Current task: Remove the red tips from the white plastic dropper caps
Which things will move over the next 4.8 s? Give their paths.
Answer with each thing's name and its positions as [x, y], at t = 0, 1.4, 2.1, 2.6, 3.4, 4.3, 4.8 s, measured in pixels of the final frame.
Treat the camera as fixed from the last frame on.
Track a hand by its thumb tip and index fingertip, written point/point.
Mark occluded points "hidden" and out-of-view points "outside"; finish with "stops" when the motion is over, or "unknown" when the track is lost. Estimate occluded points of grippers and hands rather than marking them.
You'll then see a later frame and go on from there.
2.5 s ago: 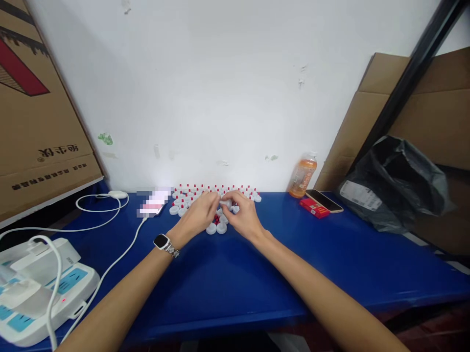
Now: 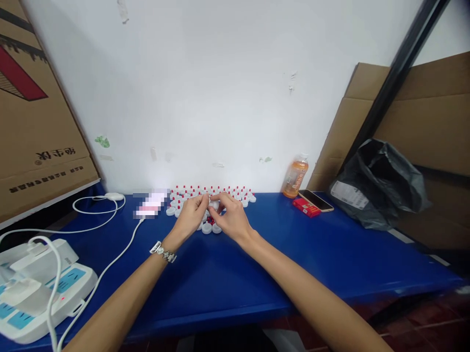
white plastic dropper cap: [214, 205] [234, 204] [228, 218] [227, 223] stops
white plastic dropper cap: hidden hidden hidden [228, 206] [219, 207] [231, 197] [218, 203]
left hand: [212, 195]/[208, 210] [199, 189]/[201, 202] [212, 213]/[212, 216] [212, 212]/[211, 217] [214, 206]/[212, 209] [209, 208]/[213, 212] [205, 208]/[209, 210]
right hand: [213, 207]/[210, 203] [230, 205]/[229, 202] [228, 208]/[227, 208] [229, 208]/[228, 206] [219, 208]/[212, 203] [227, 196]/[226, 195] [215, 199]/[217, 200]

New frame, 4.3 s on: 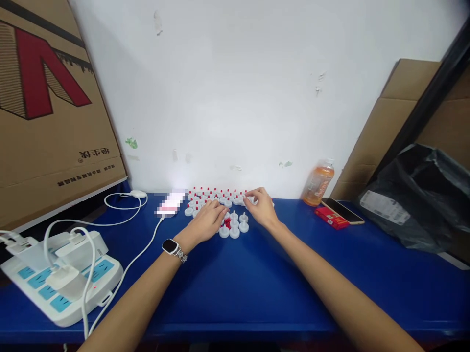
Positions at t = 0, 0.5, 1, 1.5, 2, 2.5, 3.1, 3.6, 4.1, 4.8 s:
white plastic dropper cap: [250, 200] [234, 205] hidden hidden hidden hidden hidden hidden hidden hidden
white plastic dropper cap: hidden hidden [233, 192] [235, 210] [244, 205] hidden hidden hidden hidden hidden
white plastic dropper cap: hidden hidden hidden hidden hidden hidden [205, 216] [229, 207] [230, 206] [234, 200]
left hand: [228, 211]/[231, 215] [223, 210]/[227, 212] [222, 206]/[223, 208] [231, 210]/[231, 215] [228, 211]/[228, 217] [210, 203]/[211, 209] [200, 206]/[202, 208] [225, 207]/[223, 210] [228, 198]/[229, 206] [217, 204]/[223, 208]
right hand: [246, 199]/[244, 197] [232, 201]/[234, 203] [231, 193]/[229, 192] [234, 214]/[230, 207] [243, 204]/[240, 201] [221, 199]/[219, 200] [208, 210]/[209, 207] [227, 208]/[223, 202] [232, 205]/[224, 202] [231, 197]/[230, 197]

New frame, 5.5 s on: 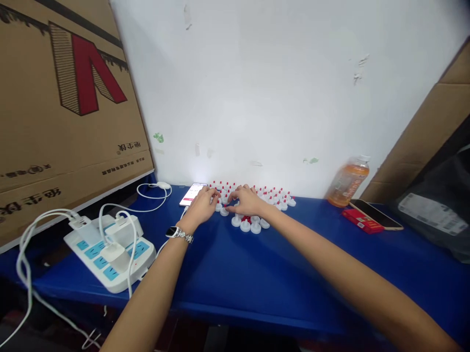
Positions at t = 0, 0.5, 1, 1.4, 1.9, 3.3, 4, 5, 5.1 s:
white plastic dropper cap: [224, 211] [229, 211] [252, 202] [257, 200] [266, 202] hidden hidden hidden hidden
white plastic dropper cap: hidden hidden hidden hidden hidden [216, 206] [255, 201] [265, 229] [265, 229]
small red tip: hidden [229, 205] [248, 200] hidden hidden hidden hidden hidden hidden
left hand: [218, 197]/[220, 198] [223, 198]/[222, 201] [250, 200]/[247, 206] [253, 196]/[251, 206] [251, 206]/[251, 208] [211, 197]/[213, 199] [249, 195]/[248, 204] [225, 195]/[225, 198] [218, 195]/[218, 196]
right hand: [227, 209]/[229, 203] [228, 210]/[231, 207] [250, 205]/[247, 198] [256, 202]/[248, 194] [263, 201]/[262, 199] [215, 204]/[217, 203] [256, 202]/[250, 198] [267, 218]/[265, 216] [263, 208]/[261, 210]

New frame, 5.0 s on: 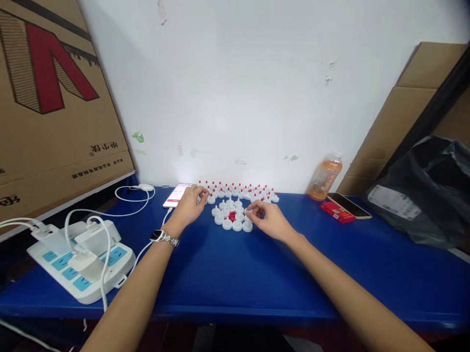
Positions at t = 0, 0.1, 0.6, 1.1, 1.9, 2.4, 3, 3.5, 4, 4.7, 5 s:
white plastic dropper cap: hidden hidden [210, 197] [238, 201] [247, 203] hidden hidden hidden hidden hidden hidden
white plastic dropper cap: hidden hidden hidden hidden hidden hidden [229, 192] [241, 183] [245, 200] [247, 187] [236, 195]
left hand: [208, 194]/[209, 197] [201, 194]/[201, 196] [205, 196]/[205, 198] [235, 198]/[234, 206] [231, 204]/[229, 210] [219, 194]/[222, 205] [215, 191]/[223, 203] [221, 194]/[223, 200] [244, 199]/[238, 204] [236, 208]/[237, 206] [227, 206]/[226, 208]
right hand: [249, 214]/[247, 213] [245, 205]/[243, 207] [212, 198]/[211, 196] [236, 201]/[234, 197] [249, 200]/[247, 201] [231, 190]/[235, 190] [228, 189]/[230, 190] [236, 181]/[234, 180] [243, 204]/[240, 200] [244, 187]/[242, 186] [236, 192]/[234, 192]

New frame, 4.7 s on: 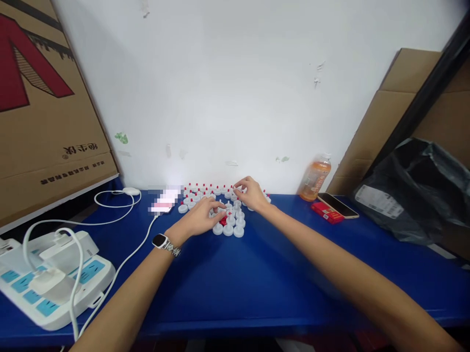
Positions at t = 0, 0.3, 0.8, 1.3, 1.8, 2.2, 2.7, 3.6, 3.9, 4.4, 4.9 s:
white plastic dropper cap: [239, 191] [228, 198] hidden hidden hidden hidden hidden hidden hidden hidden hidden
white plastic dropper cap: hidden hidden hidden [218, 190] [232, 215] [235, 204] [236, 201] [232, 195] [228, 202] hidden hidden
white plastic dropper cap: hidden hidden hidden hidden hidden hidden hidden hidden hidden [241, 199] [235, 211]
left hand: [227, 213]/[228, 210] [217, 211]/[216, 213] [210, 205]/[211, 209] [201, 202]/[203, 206] [227, 214]/[226, 219] [229, 201]/[229, 211] [222, 193]/[223, 207] [220, 211]/[221, 216] [223, 212]/[223, 218] [223, 211]/[221, 218] [228, 212]/[226, 214]
right hand: [236, 190]/[234, 189] [228, 195]/[226, 196] [220, 190]/[222, 192] [215, 189]/[215, 189] [229, 220]/[226, 216] [236, 207]/[230, 203] [243, 201]/[236, 199] [232, 195]/[229, 193] [229, 199]/[227, 200] [237, 200]/[239, 198] [237, 212]/[231, 209]

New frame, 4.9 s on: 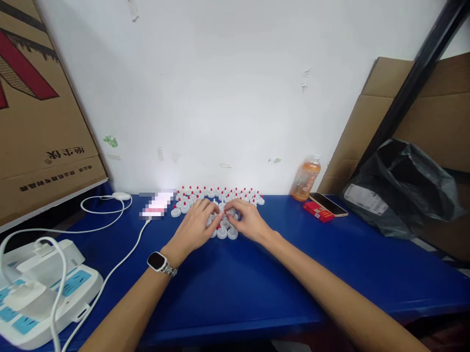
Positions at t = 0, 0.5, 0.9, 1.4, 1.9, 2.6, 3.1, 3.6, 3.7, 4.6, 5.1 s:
white plastic dropper cap: [228, 213] [227, 208] [230, 221] [229, 237] stops
white plastic dropper cap: hidden hidden hidden hidden [229, 198] [225, 212] [223, 210] [242, 199] [242, 198] hidden hidden
white plastic dropper cap: hidden hidden hidden hidden hidden hidden hidden hidden hidden [224, 195] [219, 206]
small red tip: hidden hidden hidden hidden hidden hidden hidden hidden hidden [223, 190] [213, 201]
left hand: [221, 214]/[219, 216] [220, 205]/[218, 219] [214, 214]/[213, 214] [204, 207]/[204, 216] [210, 212]/[207, 221] [220, 212]/[219, 218] [218, 207]/[217, 215] [220, 213]/[218, 219] [220, 216]/[220, 220] [211, 213]/[210, 221] [214, 211]/[213, 209]
right hand: [231, 214]/[224, 211] [234, 212]/[225, 205] [228, 221]/[227, 220] [229, 236]/[227, 231] [228, 196]/[231, 195] [224, 215]/[220, 210] [222, 213]/[219, 204] [240, 198]/[237, 196] [238, 197]/[236, 195] [222, 195]/[225, 194] [219, 206]/[215, 203]

